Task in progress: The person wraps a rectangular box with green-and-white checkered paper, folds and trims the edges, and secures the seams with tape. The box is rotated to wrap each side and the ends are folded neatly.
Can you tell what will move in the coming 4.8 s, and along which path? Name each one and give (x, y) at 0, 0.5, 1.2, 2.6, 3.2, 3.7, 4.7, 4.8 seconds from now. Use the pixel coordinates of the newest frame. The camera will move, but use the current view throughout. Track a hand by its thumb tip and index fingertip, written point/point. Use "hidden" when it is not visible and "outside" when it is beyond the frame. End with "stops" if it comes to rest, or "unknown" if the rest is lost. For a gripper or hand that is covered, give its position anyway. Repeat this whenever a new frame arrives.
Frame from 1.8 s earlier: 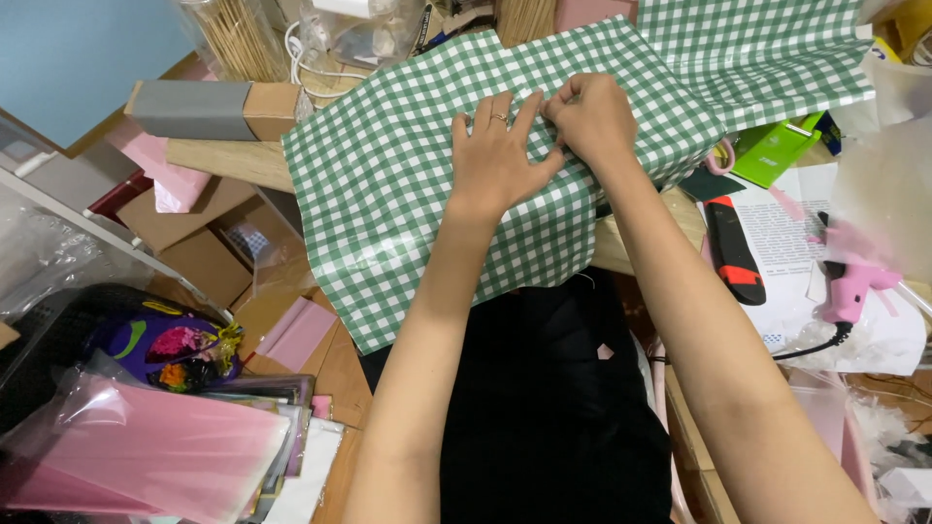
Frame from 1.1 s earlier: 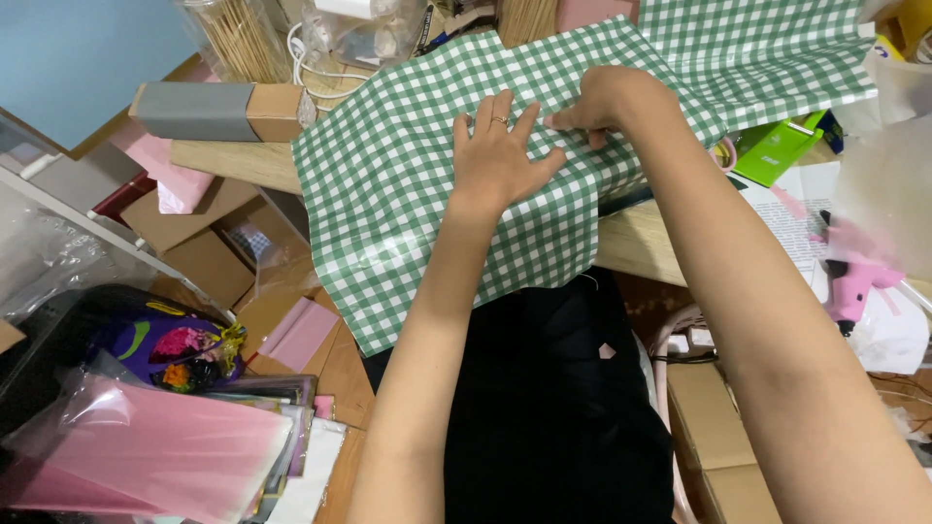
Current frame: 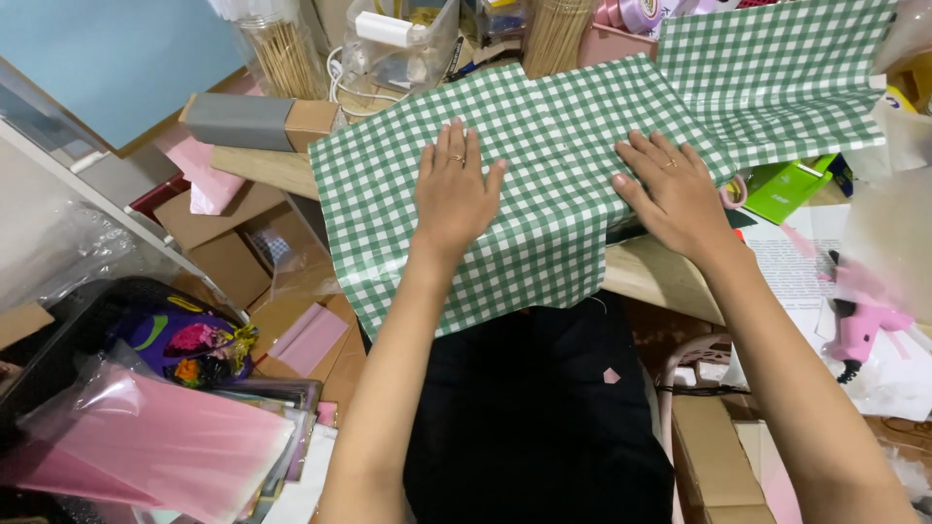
box wrapped in green-and-white checkered paper: (553, 167) (554, 168) (556, 169) (594, 93) (608, 71) (533, 50) (578, 89) (602, 95)
left hand: (505, 158)/(474, 134) (434, 155)/(412, 123) (434, 201)/(423, 170) outside outside outside (534, 58)/(540, 16) (594, 50)/(597, 13)
right hand: (616, 179)/(616, 149) (647, 188)/(644, 148) (626, 210)/(622, 169) (643, 168)/(665, 106) (625, 234)/(625, 203) (653, 193)/(655, 195) (798, 4)/(784, 3) outside

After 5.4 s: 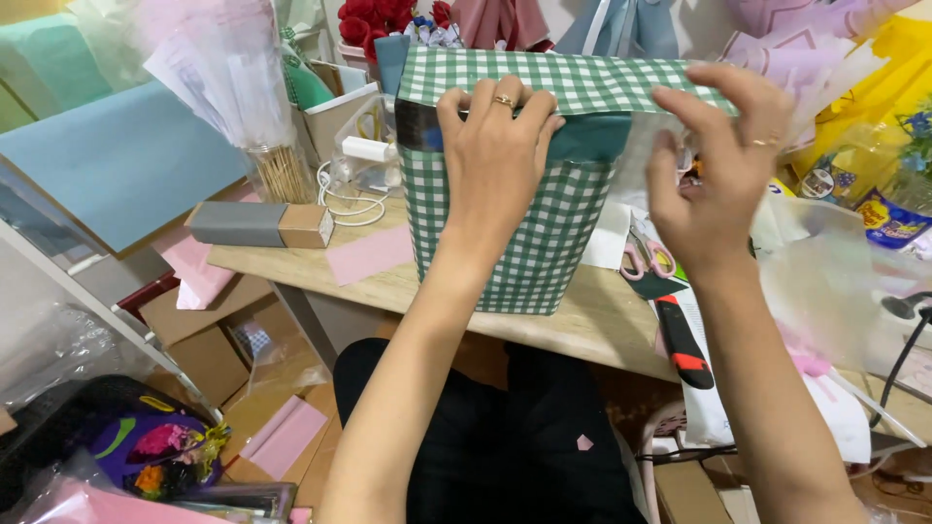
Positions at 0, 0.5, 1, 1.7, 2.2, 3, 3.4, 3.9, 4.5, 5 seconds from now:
left hand: (552, 110)/(545, 112) (485, 112)/(504, 102) (477, 94)/(494, 102) (487, 111)/(494, 116) (546, 111)/(551, 87) (535, 109)/(551, 84) (532, 111)/(549, 85) (529, 111)/(544, 87) (523, 113)/(544, 90) (485, 109)/(521, 74)
right hand: (677, 128)/(662, 93) (589, 114)/(574, 95) (588, 107)/(572, 96) (592, 118)/(576, 108) (600, 138)/(577, 107) (741, 231)/(747, 225) (727, 216)/(745, 218) (705, 254)/(711, 267) (613, 199)/(623, 204) (544, 116)/(542, 112)

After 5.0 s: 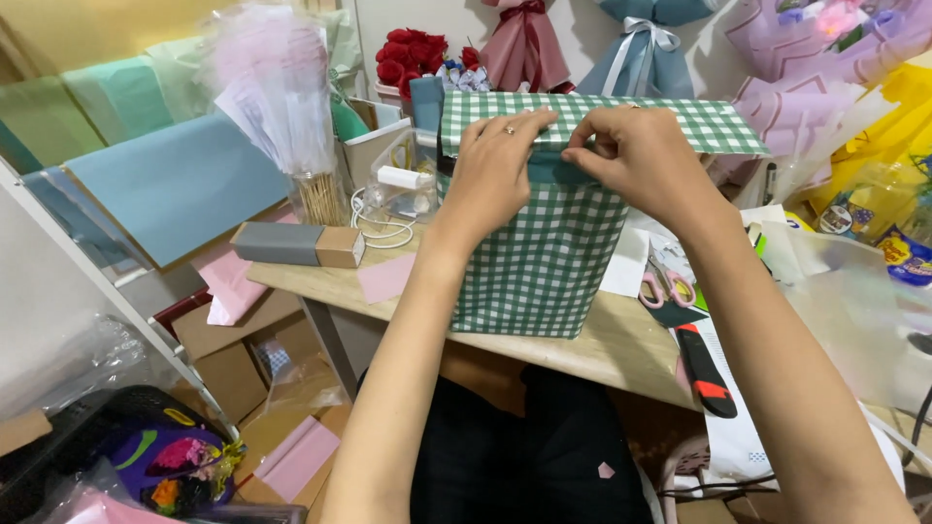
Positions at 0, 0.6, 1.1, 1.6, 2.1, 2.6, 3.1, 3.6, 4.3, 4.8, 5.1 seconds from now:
left hand: (523, 148)/(556, 118) (512, 163)/(554, 122) (514, 160)/(555, 120) (502, 166)/(548, 122) (522, 158)/(549, 131) (521, 156)/(555, 122) (523, 152)/(554, 125) (521, 149)/(555, 124) (479, 146)/(515, 136) (606, 170)/(615, 175) (622, 169)/(622, 150)
right hand: (577, 154)/(576, 151) (562, 154)/(567, 160) (565, 163)/(568, 164) (558, 151)/(565, 151) (559, 146)/(564, 148) (564, 175)/(569, 135) (548, 150)/(602, 129) (651, 150)/(706, 129) (742, 218)/(778, 172) (744, 191)/(717, 173) (694, 191)/(714, 145)

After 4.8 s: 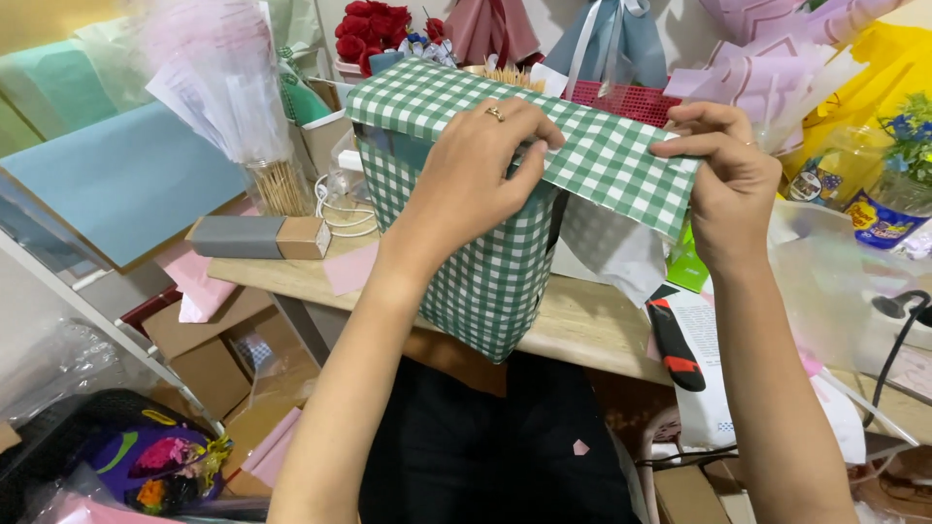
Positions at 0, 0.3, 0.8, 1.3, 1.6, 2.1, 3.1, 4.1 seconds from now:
left hand: (540, 147)/(552, 152) (565, 144)/(565, 124) (554, 121)/(570, 89) (543, 144)/(565, 115) (543, 163)/(569, 99) (546, 179)/(575, 93) (563, 201)/(552, 112) (539, 172)/(573, 153)
right hand: (691, 161)/(661, 144) (642, 164)/(659, 114) (665, 177)/(652, 138) (660, 181)/(655, 154) (684, 188)/(655, 154) (597, 139)/(593, 132) (574, 159)/(598, 151) (626, 154)/(616, 156)

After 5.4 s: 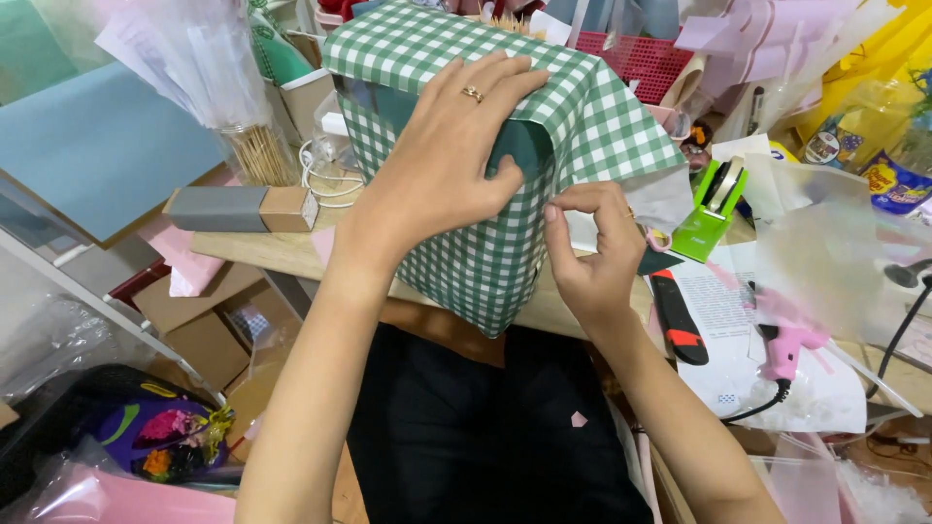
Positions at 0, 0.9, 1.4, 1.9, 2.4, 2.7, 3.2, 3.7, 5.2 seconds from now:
box wrapped in green-and-white checkered paper: (463, 172) (460, 169) (460, 167) (463, 168) (460, 166) (461, 168) (455, 161) (442, 157) (447, 160)
left hand: (509, 164)/(543, 76) (527, 179)/(544, 80) (561, 108)/(529, 67) (542, 90)/(529, 98) (536, 80)/(530, 92) (532, 72)/(524, 77) (533, 74)/(517, 103) (562, 81)/(555, 76) (554, 68)/(522, 103)
right hand: (554, 204)/(554, 208) (553, 131)/(557, 128) (605, 22)/(607, 26) (637, 60)/(631, 48) (573, 113)/(559, 99) (572, 123)/(586, 96) (492, 196)/(560, 142) (502, 181)/(560, 129) (720, 207)/(746, 198)

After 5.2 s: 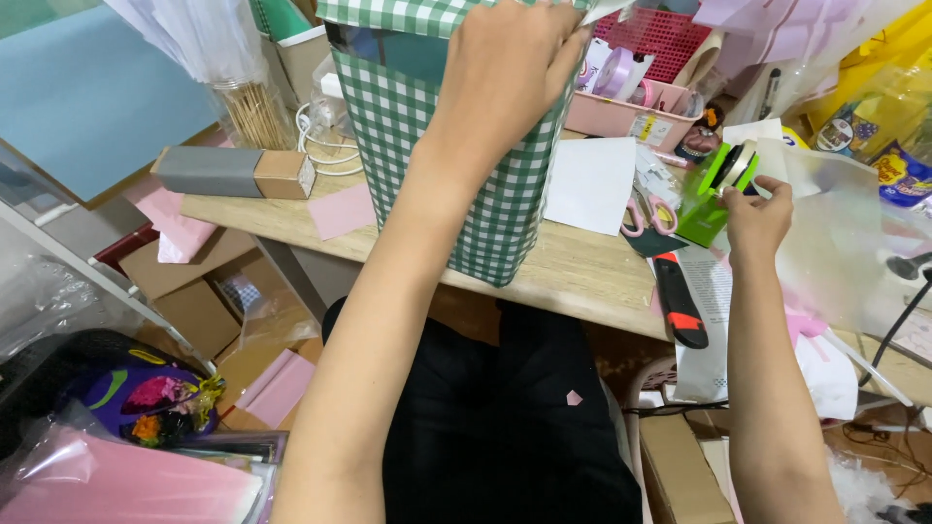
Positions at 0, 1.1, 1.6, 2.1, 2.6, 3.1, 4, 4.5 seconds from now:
left hand: (581, 25)/(544, 63) (569, 24)/(560, 40) (579, 27)/(545, 71) (578, 28)/(551, 60) (573, 29)/(549, 60) (575, 32)/(554, 54) (579, 28)/(547, 62) unknown
right hand: (731, 191)/(758, 182) (722, 209)/(731, 217) (727, 231)/(728, 232) (615, 118)/(616, 129) (567, 95)/(569, 107) (564, 84)/(573, 121) (636, 169)/(640, 174) (722, 185)/(721, 201)

